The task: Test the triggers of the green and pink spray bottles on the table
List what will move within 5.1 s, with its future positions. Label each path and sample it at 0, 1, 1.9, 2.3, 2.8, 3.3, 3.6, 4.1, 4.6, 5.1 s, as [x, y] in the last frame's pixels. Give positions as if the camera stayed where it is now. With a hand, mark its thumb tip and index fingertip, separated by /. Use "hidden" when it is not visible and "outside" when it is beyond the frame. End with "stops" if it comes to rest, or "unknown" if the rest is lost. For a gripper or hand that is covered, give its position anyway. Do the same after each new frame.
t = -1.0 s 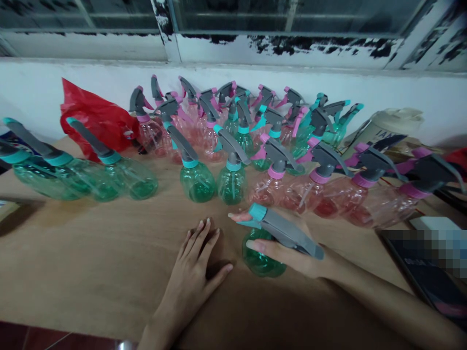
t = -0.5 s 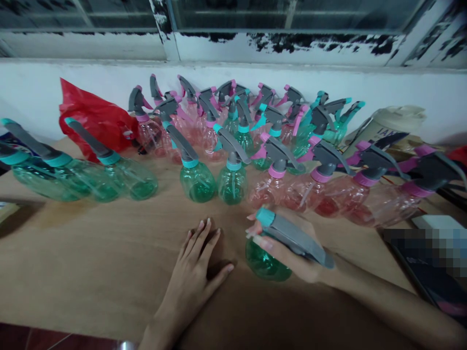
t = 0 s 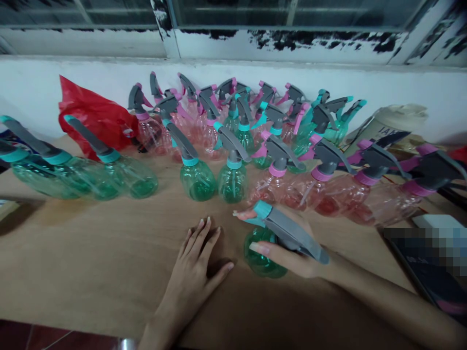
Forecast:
right hand: [257, 246]/[244, 222] [257, 248]/[255, 236] [255, 240]/[244, 217] [255, 240]/[243, 216] [255, 241]/[243, 219] [259, 240]/[247, 222] [259, 234]/[249, 205] [263, 235]/[249, 225] [264, 241]/[245, 228] [265, 248]/[257, 237]

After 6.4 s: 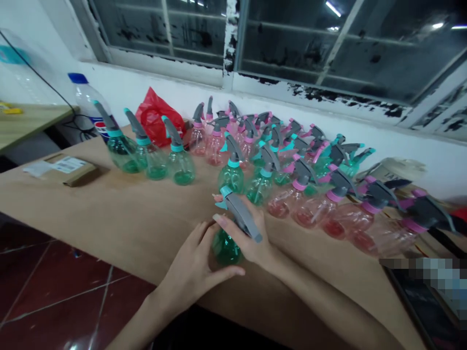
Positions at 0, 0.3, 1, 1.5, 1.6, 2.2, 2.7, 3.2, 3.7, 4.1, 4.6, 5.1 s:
green spray bottle: [231, 231] [197, 229] [199, 185] [202, 172] [203, 172] [208, 166] stops
green spray bottle: [232, 171] [232, 171] [232, 171] [230, 177] [229, 178] [237, 215] [261, 241] [277, 228] [286, 236] [288, 231] stops
left hand: [242, 269]/[226, 221] [209, 251]/[201, 220] [204, 198]/[195, 176] [205, 183]/[194, 167] [204, 182]/[195, 167] [210, 172]/[201, 158] [264, 273]/[255, 220] [288, 258]/[278, 215] [284, 271]/[284, 221] [264, 250]/[268, 226] [259, 236]/[262, 225] [258, 234]/[265, 223]
right hand: [216, 223]/[219, 201] [168, 232]/[187, 193] [218, 152]/[229, 139] [226, 145]/[228, 138] [225, 146]/[227, 139] [231, 180]/[233, 179] [267, 208]/[266, 203] [299, 238]/[301, 196] [294, 210]/[289, 202] [286, 208]/[282, 199] [284, 211]/[280, 199] unknown

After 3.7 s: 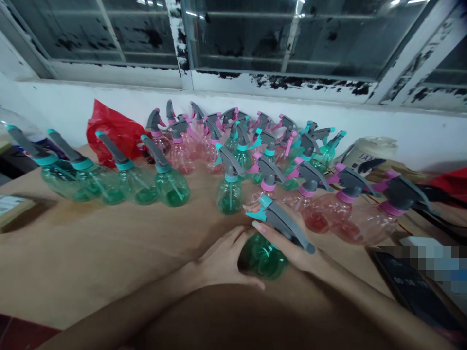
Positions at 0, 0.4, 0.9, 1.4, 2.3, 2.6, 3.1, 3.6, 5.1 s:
left hand: [263, 291]/[259, 230] [240, 269]/[244, 239] [235, 253]/[239, 238] [234, 250]/[241, 236] [231, 249]/[239, 241] [231, 249]/[240, 238] [231, 249]/[239, 239] [231, 249]/[239, 237] [232, 248]/[239, 235]
right hand: [257, 225]/[251, 215] [249, 223]/[242, 213] [246, 228]/[240, 214] unknown

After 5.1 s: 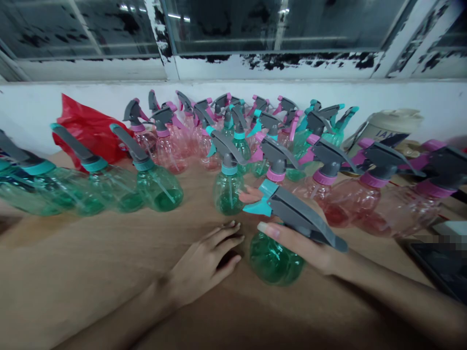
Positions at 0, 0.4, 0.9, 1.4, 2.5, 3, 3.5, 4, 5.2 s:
green spray bottle: [281, 243] [280, 244] [280, 244] [280, 243] [279, 244] [283, 244] [285, 249] [200, 272] [194, 187]
left hand: [237, 255]/[245, 238] [240, 261]/[246, 241] [241, 263]/[246, 239] [240, 263]/[246, 238] [240, 263]/[247, 239] [238, 257]/[246, 244] [249, 280]/[249, 236] [223, 280]/[204, 230] [202, 197]/[191, 177]
right hand: [259, 231]/[249, 205] [258, 231]/[247, 202] [259, 229]/[256, 226] [259, 228]/[245, 201] [258, 231]/[244, 207] [260, 230]/[252, 221] [261, 231]/[249, 213] [158, 244]/[168, 229] [242, 194]/[256, 174]

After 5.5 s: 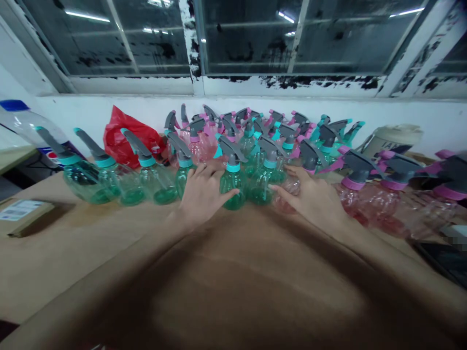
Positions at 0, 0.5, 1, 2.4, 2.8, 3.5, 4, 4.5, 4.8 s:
green spray bottle: [266, 175] [266, 175] [263, 177] [374, 252] [375, 221] [361, 216] [341, 205] [348, 204] [345, 206]
left hand: [236, 189]/[227, 173] [227, 186]/[213, 171] [227, 184]/[217, 175] [349, 303]/[324, 227] [276, 232]/[274, 215] [272, 232]/[272, 218] stops
right hand: [275, 185]/[288, 169] [263, 170]/[273, 173] [260, 174]/[268, 171] [341, 225]/[327, 214] [323, 209]/[313, 194] [309, 211]/[301, 200] [293, 207]/[283, 194] [303, 207]/[295, 195] [303, 205]/[295, 198]

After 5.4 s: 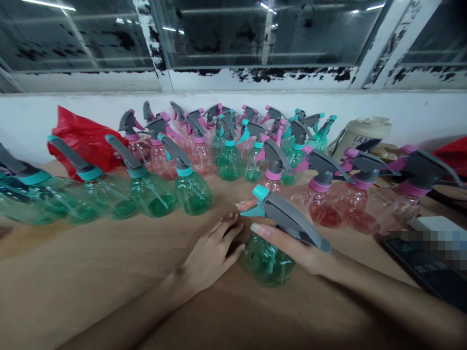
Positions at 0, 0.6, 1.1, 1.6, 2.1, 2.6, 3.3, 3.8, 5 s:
right hand: [254, 228]/[242, 211] [253, 233]/[242, 214] [257, 222]/[260, 231] [254, 226]/[245, 208] [255, 226]/[245, 207] [257, 219]/[259, 223] [256, 224]/[247, 200] [254, 221]/[249, 214] [257, 227]/[246, 203]

